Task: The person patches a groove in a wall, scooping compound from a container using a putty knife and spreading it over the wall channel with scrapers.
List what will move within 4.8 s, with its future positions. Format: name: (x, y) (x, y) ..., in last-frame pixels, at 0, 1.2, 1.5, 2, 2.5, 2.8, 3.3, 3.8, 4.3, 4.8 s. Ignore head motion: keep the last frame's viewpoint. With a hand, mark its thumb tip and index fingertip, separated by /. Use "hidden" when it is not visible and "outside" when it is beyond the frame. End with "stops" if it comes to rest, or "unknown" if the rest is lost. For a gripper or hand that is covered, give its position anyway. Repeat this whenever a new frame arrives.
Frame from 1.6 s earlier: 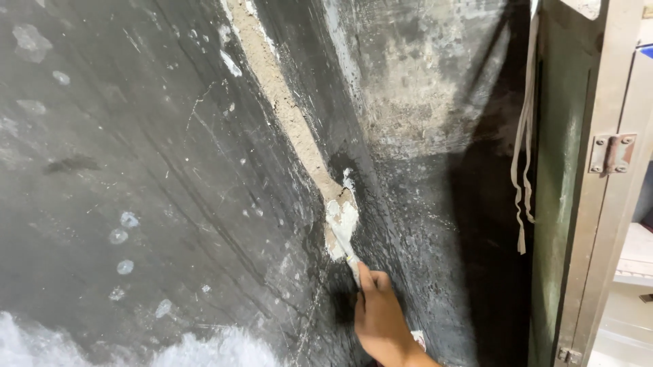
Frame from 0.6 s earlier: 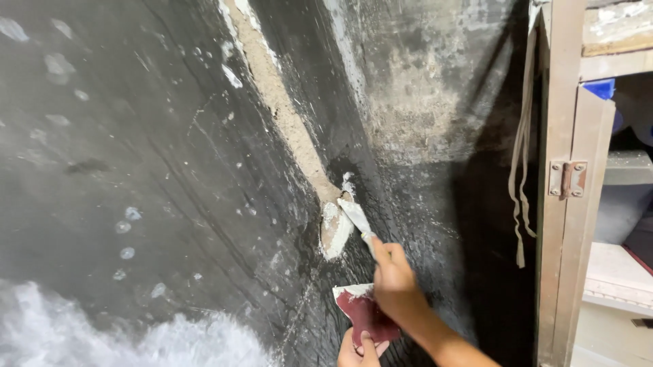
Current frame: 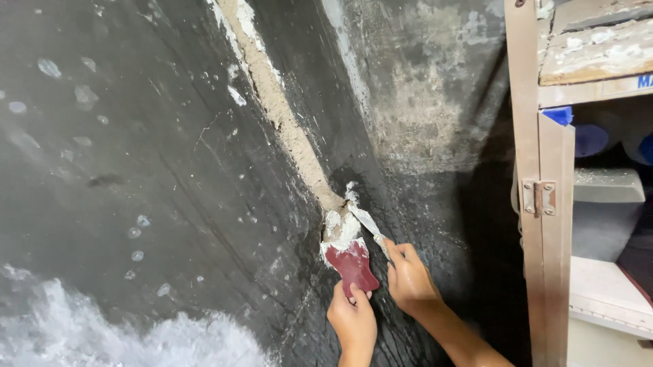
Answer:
metal putty knife with yellow-black handle: (380, 239) (397, 251) (396, 280) (404, 339) outside outside outside outside outside outside
dark red plastic scraper: (351, 265) (358, 274) (364, 302) (381, 352) outside outside outside outside outside outside
left hand: (355, 283)/(354, 277) (359, 300)/(358, 291) (364, 326)/(366, 315) outside/(384, 364) outside outside outside outside outside outside
right hand: (391, 266)/(386, 238) (405, 276)/(405, 254) (408, 309)/(407, 282) outside/(414, 343) outside outside outside outside outside outside

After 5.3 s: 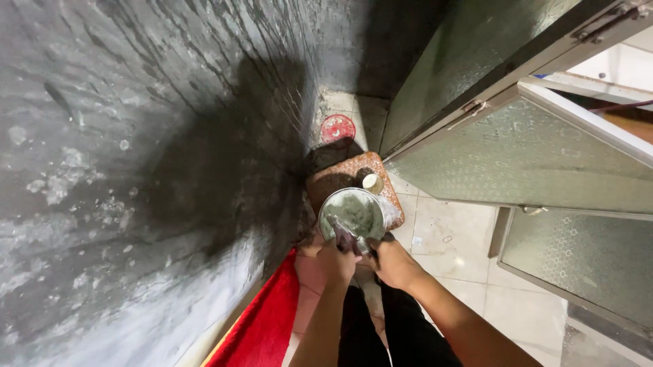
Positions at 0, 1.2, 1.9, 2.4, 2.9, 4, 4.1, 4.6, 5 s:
metal putty knife with yellow-black handle: (364, 246) (389, 222) (367, 243) (372, 226) (369, 229) (369, 235) (367, 237) (372, 227) (392, 234)
dark red plastic scraper: (344, 239) (348, 231) (345, 242) (343, 245) (347, 240) (344, 225) (345, 231) stops
left hand: (349, 245)/(344, 243) (343, 260)/(337, 244) (347, 263)/(338, 248) (334, 277)/(330, 259) (340, 253)/(337, 252) (341, 233)/(340, 233) (340, 234)/(338, 237) (337, 251)/(338, 251) (346, 258)/(345, 241)
right hand: (373, 258)/(367, 244) (400, 239)/(397, 219) (379, 256)/(385, 256) (382, 236)/(381, 228) (378, 241)/(376, 229) (378, 249)/(378, 239) (375, 255)/(375, 244) (384, 243)/(386, 233) (399, 253)/(399, 229)

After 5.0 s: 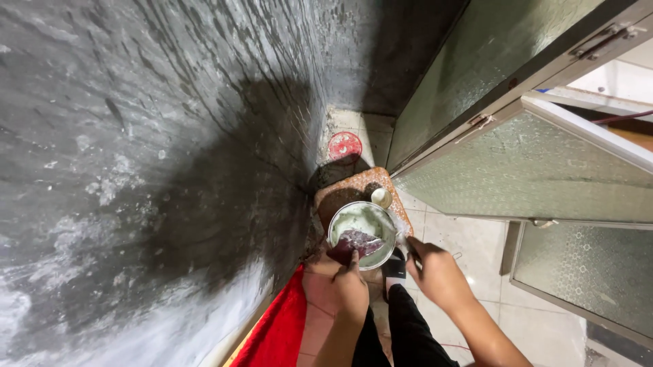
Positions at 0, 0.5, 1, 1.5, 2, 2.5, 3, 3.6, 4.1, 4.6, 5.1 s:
metal putty knife with yellow-black handle: (401, 243) (377, 256) (372, 240) (363, 229) (364, 230) (364, 227) (362, 230) (365, 234) (401, 241) (392, 258) (389, 258)
dark red plastic scraper: (354, 246) (356, 256) (351, 261) (354, 275) (353, 279) (357, 279) (355, 276) (354, 278) (347, 270) (348, 272) (338, 259)
left hand: (355, 269)/(354, 252) (356, 274)/(351, 252) (345, 275)/(341, 264) (348, 293)/(344, 285) (347, 296)/(343, 285) (349, 297)/(339, 288) (348, 294)/(339, 282) (346, 292)/(340, 281) (337, 287)/(330, 276) (341, 287)/(329, 271) (335, 269)/(331, 261)
right hand: (408, 261)/(408, 238) (388, 279)/(385, 257) (376, 255)/(383, 251) (372, 230)/(374, 235) (367, 234)/(374, 233) (363, 229)/(372, 228) (357, 228)/(364, 233) (370, 234)/(374, 236) (415, 244)/(409, 257) (403, 266)/(407, 266) (397, 269)/(402, 264)

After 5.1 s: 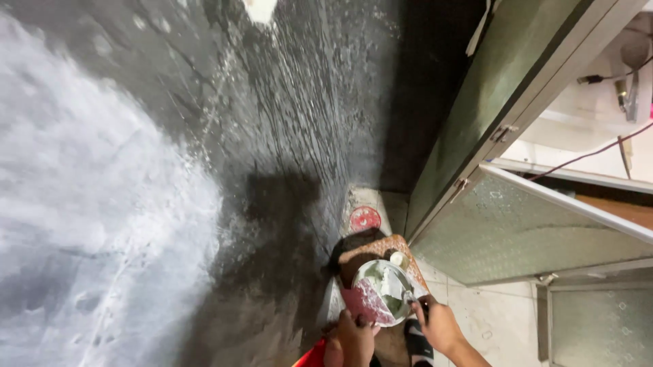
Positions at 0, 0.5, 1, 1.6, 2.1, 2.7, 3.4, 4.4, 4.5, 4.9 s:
metal putty knife with yellow-black handle: (407, 297) (406, 297) (419, 305) (414, 302) (406, 302) (407, 296) (420, 315) (412, 310) (420, 308) (429, 309)
left hand: (364, 311)/(360, 305) (362, 318)/(360, 313) (359, 324)/(358, 319) (359, 316)/(359, 311) (362, 321)/(357, 314) (373, 315)/(366, 306) (360, 321)/(355, 318) (360, 323)/(355, 315) (356, 322)/(350, 316) (352, 318)/(347, 309)
right hand: (415, 304)/(419, 302) (411, 304)/(412, 305) (428, 308)/(426, 313) (422, 312)/(424, 306) (410, 314)/(412, 306) (411, 305)/(413, 307) (426, 323)/(427, 320) (421, 315)/(422, 314) (429, 314)/(428, 319) (446, 323)/(438, 323)

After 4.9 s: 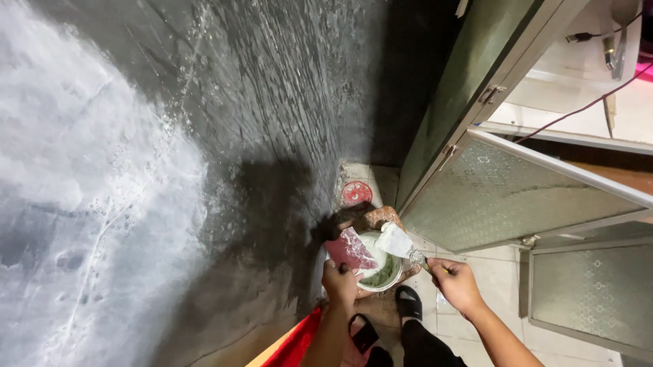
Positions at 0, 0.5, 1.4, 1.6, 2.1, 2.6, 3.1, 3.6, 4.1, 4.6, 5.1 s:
metal putty knife with yellow-black handle: (416, 256) (416, 250) (394, 151) (400, 121) (376, 19) outside outside outside outside outside outside
dark red plastic scraper: (350, 251) (350, 249) (351, 159) (345, 136) (314, 84) (284, 15) outside (300, 0) (300, 6) outside outside
left hand: (345, 268)/(341, 260) (344, 262)/(340, 253) (346, 172)/(335, 167) (341, 152)/(336, 147) (305, 108)/(305, 97) (284, 39)/(277, 28) (287, 23)/(286, 13) (292, 26)/(287, 16) (290, 32)/(286, 22) outside outside
right hand: (431, 267)/(424, 268) (434, 252)/(430, 272) (406, 163)/(405, 165) (420, 131)/(410, 139) (380, 49)/(384, 39) outside outside outside outside outside outside

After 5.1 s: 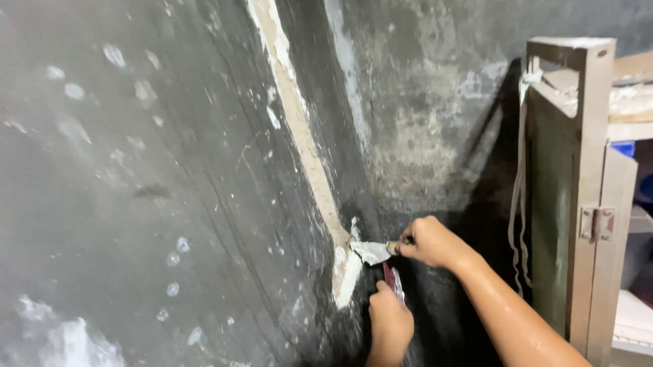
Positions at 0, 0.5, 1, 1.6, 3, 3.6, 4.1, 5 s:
metal putty knife with yellow-black handle: (392, 248) (384, 249) (397, 212) (402, 236) (490, 363) outside (501, 363) outside
dark red plastic scraper: (393, 283) (399, 299) (401, 284) (401, 302) (413, 340) (404, 344) (409, 354) (409, 358)
left hand: (396, 299)/(389, 292) (406, 316)/(387, 302) (405, 296)/(392, 286) (391, 309)/(391, 302) (397, 361)/(403, 349) outside/(392, 357) outside/(395, 362) outside/(396, 365)
right hand: (399, 249)/(402, 241) (389, 247)/(394, 240) (400, 211)/(405, 204) (415, 234)/(415, 233) outside outside outside outside

